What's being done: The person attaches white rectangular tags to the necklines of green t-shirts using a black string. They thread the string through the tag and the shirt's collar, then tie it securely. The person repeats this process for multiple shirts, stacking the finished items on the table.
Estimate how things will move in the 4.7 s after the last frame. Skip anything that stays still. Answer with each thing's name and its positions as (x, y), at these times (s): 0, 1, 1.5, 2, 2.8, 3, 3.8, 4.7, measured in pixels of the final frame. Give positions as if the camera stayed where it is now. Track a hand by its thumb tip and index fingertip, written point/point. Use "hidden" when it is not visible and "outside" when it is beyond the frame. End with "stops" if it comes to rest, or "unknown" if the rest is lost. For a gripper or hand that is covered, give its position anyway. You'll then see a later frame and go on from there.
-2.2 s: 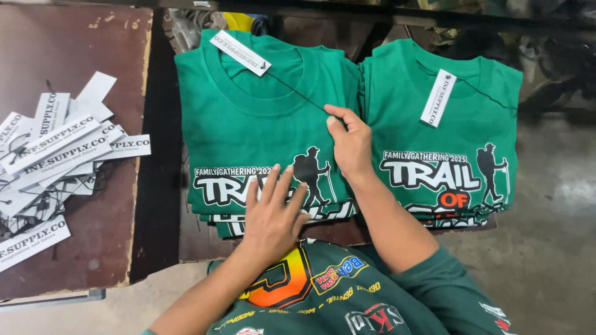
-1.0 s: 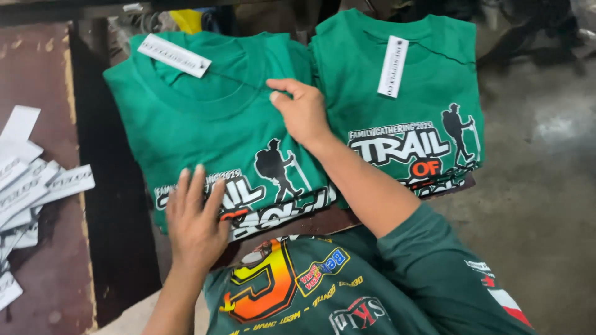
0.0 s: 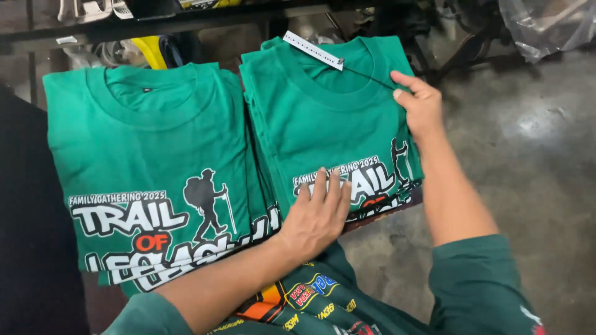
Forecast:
left hand: (337, 198)/(349, 182) (329, 104)/(305, 64) (205, 196)/(165, 158) outside outside outside outside outside
right hand: (399, 93)/(396, 72) (341, 88)/(347, 56) (306, 69)/(300, 35) (74, 117)/(39, 111) (68, 141)/(53, 121) (69, 140)/(55, 122) (68, 141)/(57, 128) outside

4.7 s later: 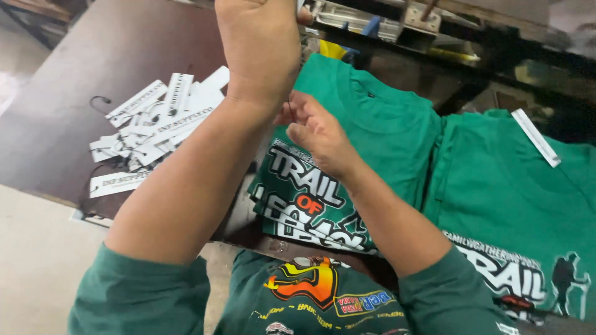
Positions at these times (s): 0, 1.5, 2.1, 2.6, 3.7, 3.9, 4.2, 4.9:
white tag with black string: (300, 6) (300, 136) (288, 139) stops
left hand: outside (378, 152)/(384, 145) (362, 82)/(362, 84) (368, 95)/(366, 95) (363, 84)/(364, 88) (361, 88)/(361, 90) stops
right hand: (285, 129)/(281, 91) (384, 147)/(396, 160) (374, 98)/(373, 96) (378, 84)/(382, 90) (377, 96)/(380, 98) (378, 96)/(379, 99) (379, 97)/(381, 98) (373, 101)/(379, 99)

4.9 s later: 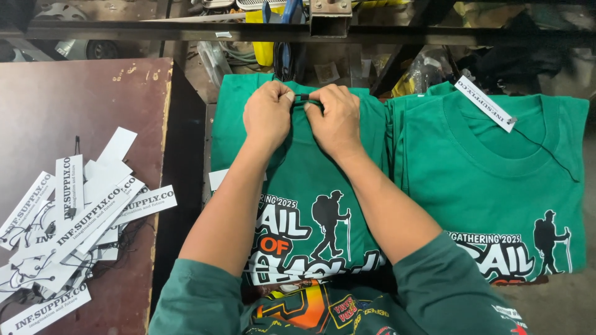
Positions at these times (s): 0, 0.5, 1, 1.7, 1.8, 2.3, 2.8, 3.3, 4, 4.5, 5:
white tag with black string: (223, 180) (223, 179) (224, 179) (223, 179) (223, 179) (256, 173) stops

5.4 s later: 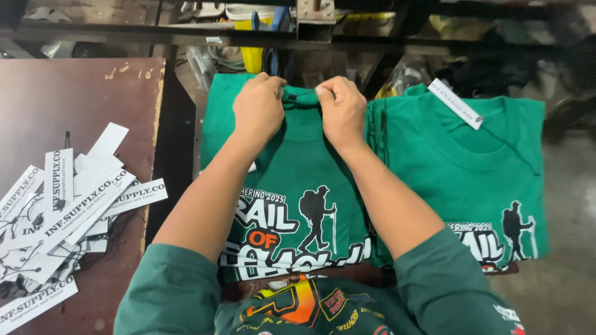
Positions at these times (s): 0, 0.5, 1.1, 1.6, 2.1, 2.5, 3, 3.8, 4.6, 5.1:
folded green t-shirt: (287, 172) (287, 172) (287, 172) (278, 173) (275, 177) (279, 171) (283, 170) (284, 172) (289, 166) (496, 163)
white tag with black string: (251, 167) (278, 128) (287, 129) (287, 129) (287, 129) (287, 129) (287, 129) (284, 126) (283, 117) (484, 108)
left hand: (276, 92)/(284, 86) (277, 81)/(280, 77) (330, 269)/(335, 235) (293, 225)/(297, 218) (293, 233)/(298, 216) (334, 268)/(329, 254) (307, 271)/(309, 238) (254, 250)/(266, 230) (272, 240)/(280, 227) (546, 279)/(553, 255)
right hand: (319, 88)/(321, 94) (401, 103)/(404, 111) (408, 166)/(400, 159) (377, 202)/(380, 176) (371, 184)/(383, 162) (375, 174)/(378, 146) (337, 151)/(358, 123) (334, 142)/(352, 114) (335, 109)/(349, 71) outside

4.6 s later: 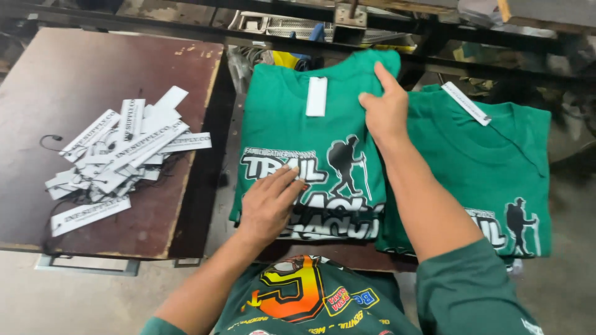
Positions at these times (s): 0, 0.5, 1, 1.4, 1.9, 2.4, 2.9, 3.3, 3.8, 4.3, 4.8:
folded green t-shirt: (315, 144) (508, 151) (467, 177) (473, 175) (451, 160) stops
white tag with black string: (317, 97) (496, 90) (473, 110) (468, 118) stops
white tag with black string: (143, 146) (143, 146) (143, 146) (143, 146) (143, 146) (143, 146) (143, 146) (143, 146) (143, 146) (151, 146) (43, 88)
left hand: (296, 189)/(304, 181) (537, 227)/(543, 208) (462, 124)/(441, 92) (428, 102)/(417, 100) (478, 269)/(498, 221) (478, 196)/(477, 140) (462, 131)/(438, 88) (352, 101)/(331, 85) (129, 130)/(118, 132) (140, 152)/(127, 152) (31, 104)/(32, 110)
right hand: (362, 97)/(377, 65) outside (544, 153)/(565, 127) (546, 153)/(567, 126) (501, 137)/(530, 103) (511, 117)/(530, 83) (465, 114)/(467, 91) (452, 89)/(451, 66) (262, 137)/(253, 117) (249, 136)/(252, 121) (251, 133)/(251, 122)

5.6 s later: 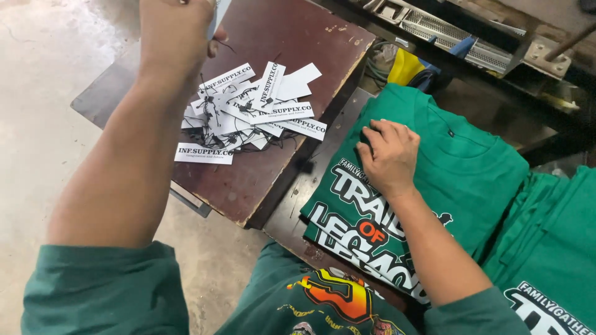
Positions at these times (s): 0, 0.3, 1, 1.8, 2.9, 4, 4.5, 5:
white tag with black string: (219, 13) hidden hidden (494, 109) (416, 130) (415, 120) (410, 118) (408, 118)
left hand: (206, 3)/(201, 2) outside/(206, 4) outside/(274, 1) (450, 107)/(437, 113) (457, 164)/(458, 160) (461, 150)/(463, 150) (449, 123)/(442, 125) (445, 131)/(440, 131)
right hand: (360, 142)/(365, 131) (330, 116)/(329, 100) (277, 125)/(275, 85) (458, 147)/(463, 127) (465, 165)/(462, 164) (466, 149)/(475, 134) (460, 139)/(465, 137) (466, 125)/(466, 133)

